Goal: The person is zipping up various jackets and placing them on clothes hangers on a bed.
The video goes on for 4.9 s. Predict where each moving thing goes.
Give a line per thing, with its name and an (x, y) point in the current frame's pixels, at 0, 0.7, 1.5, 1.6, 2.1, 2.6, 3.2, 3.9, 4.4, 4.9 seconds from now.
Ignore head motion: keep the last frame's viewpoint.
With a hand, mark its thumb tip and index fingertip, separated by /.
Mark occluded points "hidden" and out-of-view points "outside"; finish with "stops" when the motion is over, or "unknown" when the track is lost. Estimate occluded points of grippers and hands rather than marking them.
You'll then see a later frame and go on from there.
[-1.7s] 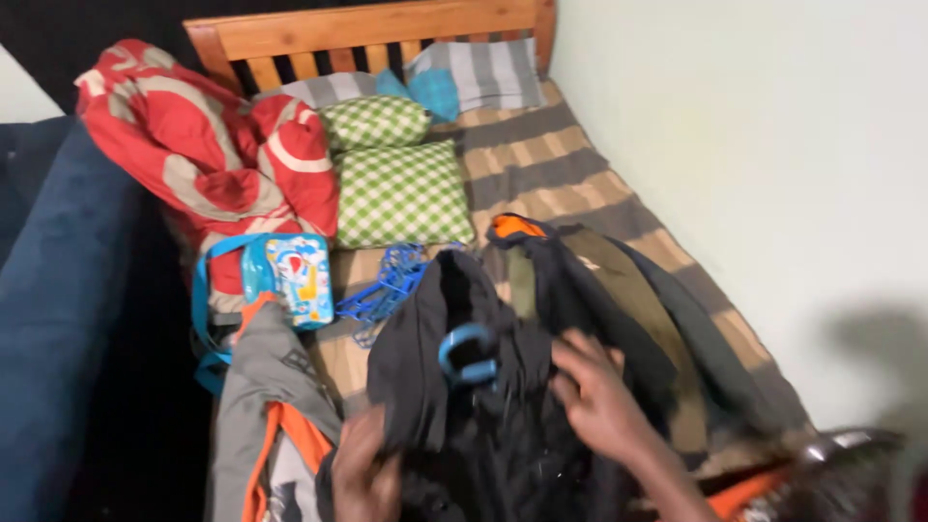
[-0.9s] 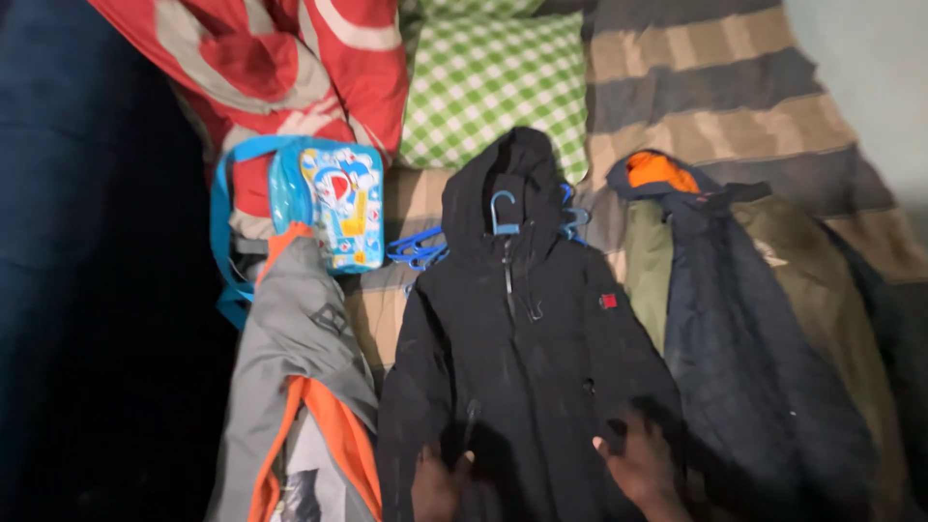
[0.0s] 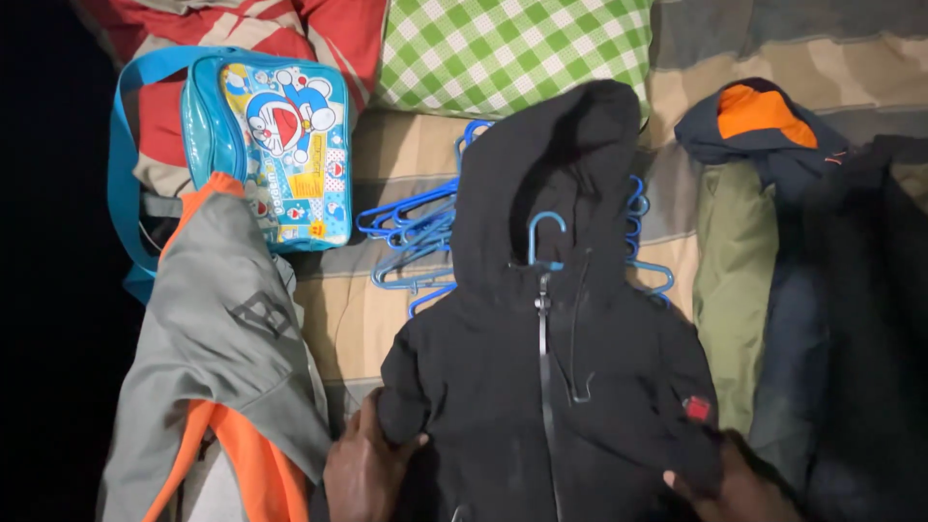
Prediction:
black hooded jacket: (548, 399) (536, 416) (533, 403) (531, 401) (533, 395) (548, 407) (553, 407) (558, 404) (556, 390) (533, 382)
left hand: (422, 435)/(374, 380) (509, 358)/(501, 328) (525, 294)/(528, 269) (525, 287)/(526, 269) (531, 271)/(528, 262) (550, 339)/(532, 341) (558, 348)/(534, 353) (573, 416)/(535, 415) (572, 450)/(541, 451) (549, 467)/(529, 504)
right hand: (672, 473)/(707, 424) (619, 369)/(619, 355) (533, 325)/(536, 330) (530, 321)/(536, 336) (539, 386)/(536, 411) (552, 383)/(548, 398) (572, 467)/(567, 493) unknown

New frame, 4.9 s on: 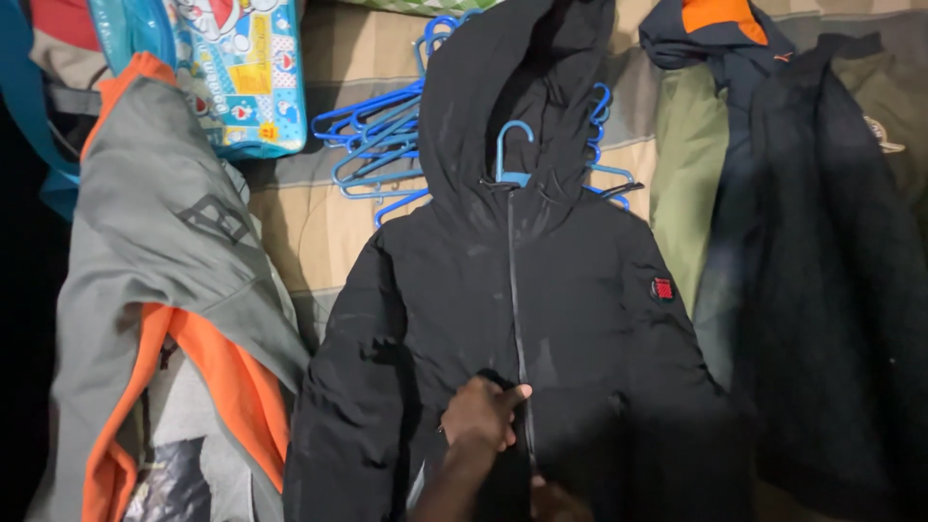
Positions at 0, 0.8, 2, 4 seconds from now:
black hooded jacket: (516, 319) (542, 310) (573, 290) (523, 404)
left hand: (529, 388)/(508, 421) (555, 437)/(507, 419) outside (445, 425)/(428, 361)
right hand: (553, 453)/(552, 481) outside outside outside

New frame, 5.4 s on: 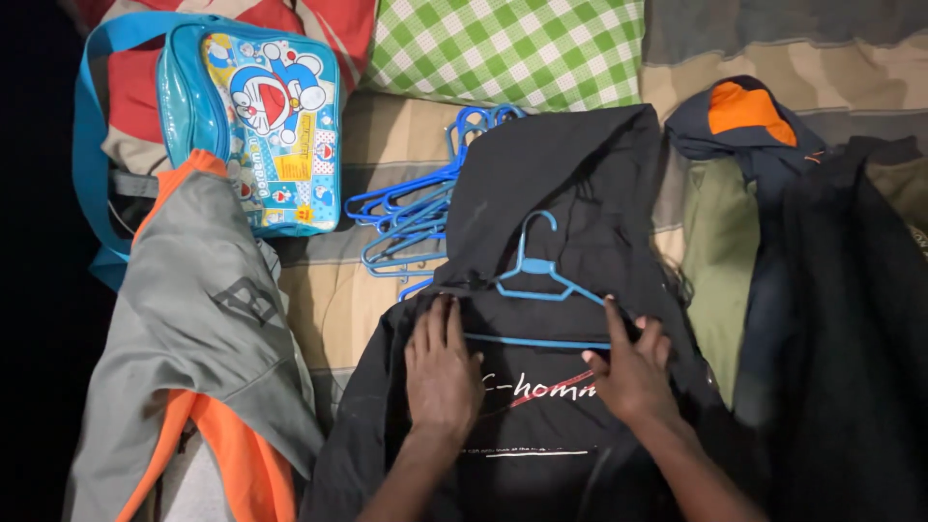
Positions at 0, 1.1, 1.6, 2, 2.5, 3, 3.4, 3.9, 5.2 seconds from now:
black hooded jacket: (536, 406) (589, 356) (575, 351) (559, 346) stops
light blue plastic hanger: (536, 293) (701, 257) (546, 193) (531, 253) (530, 225) (538, 251) (513, 214) (540, 199) hidden
dark blue plastic hanger: hidden hidden (540, 291) (540, 291) (534, 258) (538, 273) (509, 232) (532, 214) hidden
pair of blue plastic hangers: hidden hidden (482, 248) (482, 248) (482, 248) (482, 248) (482, 248) (537, 257) (543, 264)
left hand: (479, 363)/(449, 293) (531, 288)/(515, 207) unknown
right hand: (585, 354)/(610, 296) (740, 326)/(713, 327) (646, 217)/(644, 198) (605, 238)/(584, 218) (609, 227)/(586, 197) (606, 242)/(600, 217) (596, 203)/(604, 192) (572, 328)/(567, 296) (580, 350)/(586, 357)

